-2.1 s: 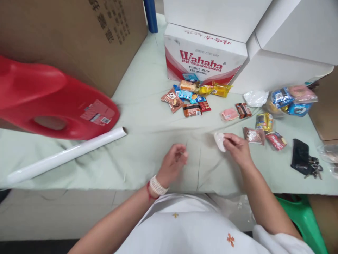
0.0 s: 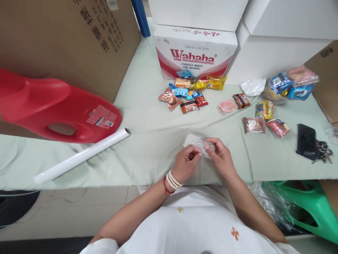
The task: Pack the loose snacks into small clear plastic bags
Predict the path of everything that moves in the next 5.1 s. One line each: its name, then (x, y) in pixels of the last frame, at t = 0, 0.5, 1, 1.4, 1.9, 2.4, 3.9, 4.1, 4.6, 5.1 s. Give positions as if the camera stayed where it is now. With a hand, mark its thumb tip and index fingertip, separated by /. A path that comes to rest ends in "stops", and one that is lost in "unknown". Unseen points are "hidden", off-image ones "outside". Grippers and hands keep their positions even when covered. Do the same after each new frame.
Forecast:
clear plastic bag: (196, 144) (194, 146) (201, 143) (191, 143) (196, 142) (194, 140) (195, 138) (197, 142) (194, 144) (190, 142)
left hand: (203, 154)/(200, 156) (197, 158)/(199, 157) (178, 142)/(174, 144) (174, 135)/(170, 139) (188, 144)/(185, 148) (171, 132)/(168, 139) (190, 139)/(189, 146) (185, 140)/(186, 147) (179, 143)/(175, 153) (165, 139)/(164, 143)
right hand: (205, 147)/(206, 142) (206, 149)/(207, 142) (215, 142)/(216, 145) (220, 149)/(220, 158) (198, 147)/(199, 146) (217, 140)/(216, 143) (208, 141)/(206, 146) (216, 139)/(214, 144) (224, 132)/(216, 138) (214, 139)/(213, 137)

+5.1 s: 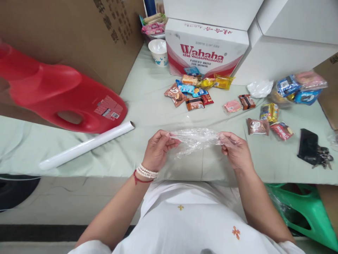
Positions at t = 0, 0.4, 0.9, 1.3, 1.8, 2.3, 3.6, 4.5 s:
clear plastic bag: (195, 139) (197, 139) (198, 138) (200, 137) (197, 135) (195, 132) (199, 132) (202, 131)
left hand: (172, 134)/(170, 138) (193, 146)/(187, 146) (183, 146)/(179, 139) (193, 144)/(187, 140) (175, 146)/(171, 140) (165, 135)/(169, 131) (171, 147)/(177, 131) (186, 139)/(188, 139)
right hand: (219, 137)/(217, 136) (205, 140)/(208, 135) (221, 132)/(221, 129) (209, 130)/(209, 141) (224, 132)/(223, 142) (222, 137)/(221, 145) (222, 118)/(223, 120) (181, 154)/(177, 152)

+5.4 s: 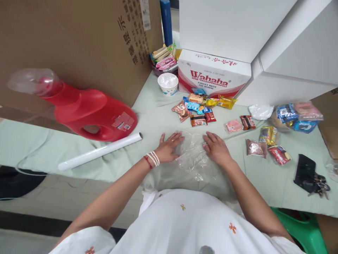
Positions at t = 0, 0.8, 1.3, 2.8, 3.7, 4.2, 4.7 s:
clear plastic bag: (195, 154) (190, 157) (190, 157) (190, 157) (190, 157) (188, 155) (187, 152)
red snack packet: (210, 117) (210, 117) (210, 117) (201, 127) (190, 157) stops
brown and orange snack packet: (199, 121) (195, 120) (209, 128) hidden hidden hidden hidden
left hand: (179, 155)/(184, 137) (171, 168)/(179, 141) (170, 168)/(179, 143) (170, 167)/(179, 143) (155, 166)/(173, 154) (164, 173)/(163, 174) (169, 167)/(170, 169)
right hand: (205, 144)/(204, 136) (200, 123)/(198, 112) (207, 132)/(210, 125) (202, 135)/(202, 126) (197, 163)/(191, 148) (212, 179)/(208, 180) (209, 152)/(208, 154)

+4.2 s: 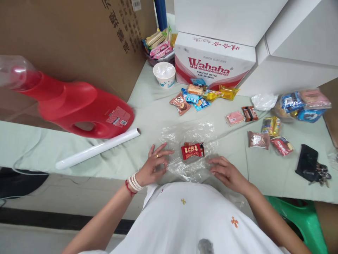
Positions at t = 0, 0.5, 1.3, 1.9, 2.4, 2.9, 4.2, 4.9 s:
clear plastic bag: (189, 150) (188, 147) (189, 143) (181, 145) (187, 147) (195, 149) (270, 156) (272, 152)
red snack packet: (192, 150) (192, 150) (192, 150) (181, 144) (184, 147) (196, 148) (270, 157) (272, 152)
left hand: (165, 168)/(164, 170) (170, 162)/(171, 164) (167, 136)/(163, 128) (170, 138)/(175, 135) (172, 151)/(169, 146) (193, 145)/(196, 143) (192, 159)/(198, 148) (161, 163)/(162, 160)
right hand: (214, 173)/(210, 174) (210, 146)/(209, 147) (190, 132)/(190, 131) (188, 152)/(181, 151) (190, 160)/(184, 156) (200, 150)/(194, 147) (269, 164)/(273, 161) (274, 114)/(272, 114)

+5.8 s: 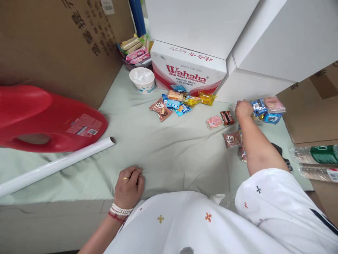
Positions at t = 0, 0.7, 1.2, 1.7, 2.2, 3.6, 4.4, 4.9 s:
clear plastic bag: hidden (191, 155) (191, 154) (186, 153) (187, 152) (196, 160) (192, 165) (187, 159)
left hand: (140, 174)/(144, 171) (192, 154)/(188, 154) (182, 154)/(181, 155) (178, 150)/(178, 154) (165, 161)/(162, 163) (191, 154)/(188, 163) (177, 152)/(174, 155) (182, 148)/(178, 151)
right hand: (238, 105)/(237, 105) (194, 154)/(194, 154) (199, 150)/(196, 148) (196, 158)/(198, 150) (211, 150)/(213, 150) (210, 150)/(208, 145) (202, 151)/(204, 154) (199, 153)/(202, 148)

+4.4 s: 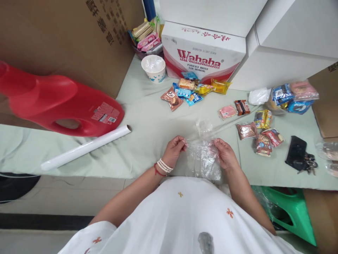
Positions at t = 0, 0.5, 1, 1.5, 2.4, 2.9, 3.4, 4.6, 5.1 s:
clear plastic bag: (203, 154) (198, 149) (188, 144) (191, 150) (191, 138) stops
dark brown snack packet: (242, 107) (242, 107) (242, 107) (242, 107) (242, 107) (242, 107) (246, 98) (209, 123) (191, 138)
pink snack packet: (228, 111) (228, 111) (228, 111) (228, 111) (228, 111) (228, 111) (228, 111) (204, 121) (181, 138)
left hand: (188, 140)/(186, 144) (193, 137)/(190, 140) (184, 136)/(180, 141) (177, 135)/(174, 139) (181, 145)/(184, 134) (178, 152)/(178, 134) unknown
right hand: (214, 140)/(215, 144) (211, 143)/(214, 138) (212, 138)/(208, 139) (207, 140)/(207, 138) (211, 130)/(215, 127) (232, 132)/(231, 132) (241, 104)/(248, 101) (210, 129)/(211, 122) (195, 154)/(190, 137)

